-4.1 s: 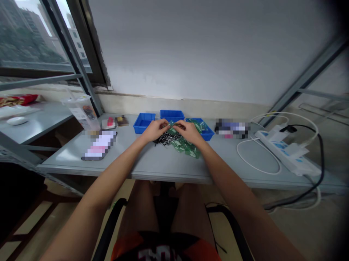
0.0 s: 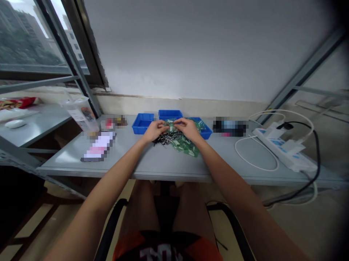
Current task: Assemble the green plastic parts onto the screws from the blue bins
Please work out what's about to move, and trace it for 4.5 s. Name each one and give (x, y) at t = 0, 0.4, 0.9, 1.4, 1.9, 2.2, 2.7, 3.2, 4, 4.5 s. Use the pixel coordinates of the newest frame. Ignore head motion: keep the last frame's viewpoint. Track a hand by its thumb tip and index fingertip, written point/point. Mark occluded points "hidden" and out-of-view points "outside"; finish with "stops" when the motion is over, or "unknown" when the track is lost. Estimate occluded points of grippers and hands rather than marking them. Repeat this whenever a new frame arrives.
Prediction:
small green plastic bag: (170, 125) (170, 126) (171, 127) (171, 126) (172, 121) (171, 124) (171, 125) (170, 125) (170, 123) (187, 114)
left hand: (170, 127)/(167, 128) (169, 124)/(167, 129) (170, 130)/(166, 131) (170, 127)/(168, 129) (170, 123)/(171, 125) (169, 125)/(168, 125) (169, 125)/(169, 126) (171, 127)/(169, 133) (165, 124)/(165, 121) (168, 129)/(169, 128)
right hand: (174, 126)/(174, 124) (175, 125)/(173, 124) (174, 125)/(175, 128) (174, 126)/(174, 123) (171, 127)/(171, 128) (173, 126)/(174, 127) (173, 126)/(174, 127) (173, 127)/(173, 124) (176, 122)/(176, 116) (190, 116)/(189, 114)

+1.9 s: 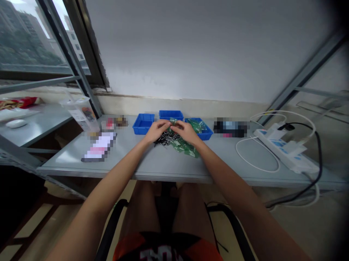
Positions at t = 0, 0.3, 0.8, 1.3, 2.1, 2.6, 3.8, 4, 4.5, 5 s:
small green plastic bag: (173, 122) (172, 124) (172, 126) (171, 126) (171, 124) (188, 114) hidden hidden hidden hidden
left hand: (170, 124)/(171, 125) (170, 126)/(169, 126) (170, 126)/(169, 127) (172, 128)/(169, 133) (166, 124)/(166, 121) (169, 130)/(170, 128) (168, 134)/(170, 134) (168, 132)/(170, 130) (168, 124)/(168, 126) (170, 125)/(172, 121)
right hand: (172, 127)/(172, 129) (173, 127)/(175, 128) (174, 126)/(175, 127) (174, 127)/(174, 125) (177, 122)/(176, 116) (191, 117)/(190, 115) unknown

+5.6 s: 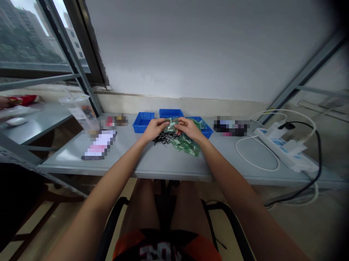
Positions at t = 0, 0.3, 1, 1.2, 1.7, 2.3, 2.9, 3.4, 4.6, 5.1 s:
small green plastic bag: (172, 124) (172, 123) (170, 125) (171, 122) (172, 120) (173, 118) (173, 120) (172, 116) (172, 126) (173, 125)
left hand: (169, 123)/(170, 126) (169, 122)/(171, 123) (169, 122)/(166, 128) (168, 120)/(162, 128) (169, 122)/(167, 127) (169, 122)/(169, 118) (170, 124)/(169, 126) (171, 124)/(173, 124) stops
right hand: (174, 126)/(176, 125) (174, 126)/(176, 126) (174, 125)/(177, 129) (174, 124)/(177, 130) (175, 122)/(177, 122) (174, 123)/(174, 122) (175, 123)/(178, 116) (172, 124)/(171, 120) stops

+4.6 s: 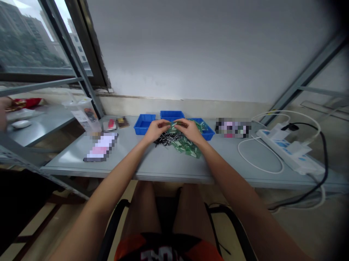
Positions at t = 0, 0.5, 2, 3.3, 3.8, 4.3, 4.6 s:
left hand: (170, 126)/(171, 124) (171, 127)/(174, 124) (168, 130)/(171, 129) stops

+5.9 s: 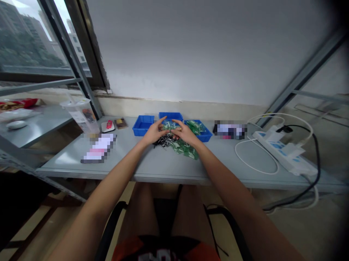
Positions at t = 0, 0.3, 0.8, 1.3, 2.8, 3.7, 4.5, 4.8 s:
left hand: (170, 131)/(168, 118) (168, 128)/(168, 124) (169, 128)/(168, 128) (170, 131)/(168, 130) (169, 131)/(167, 128) (169, 131)/(168, 130) (172, 131)/(171, 131) (172, 132)/(170, 132)
right hand: (171, 131)/(171, 122) (172, 129)/(170, 126) (175, 125)/(172, 124) (175, 125)/(174, 122) (172, 131)/(173, 130) (172, 130)/(173, 131) (169, 134)/(171, 126) (169, 133)/(172, 130)

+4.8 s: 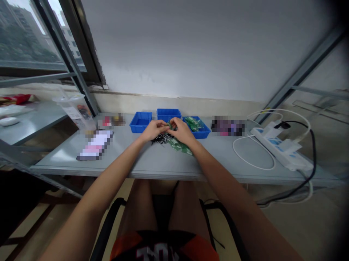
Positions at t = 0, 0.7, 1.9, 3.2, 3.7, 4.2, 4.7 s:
left hand: (169, 128)/(168, 128) (168, 128)/(165, 129) (165, 121)/(164, 122) (167, 123)/(165, 122) (168, 123)/(164, 127) (167, 123)/(161, 129) (167, 121)/(161, 130)
right hand: (167, 130)/(170, 126) (167, 131)/(174, 128) (170, 130)/(170, 126) (171, 123)/(171, 121) (172, 121)/(172, 120) stops

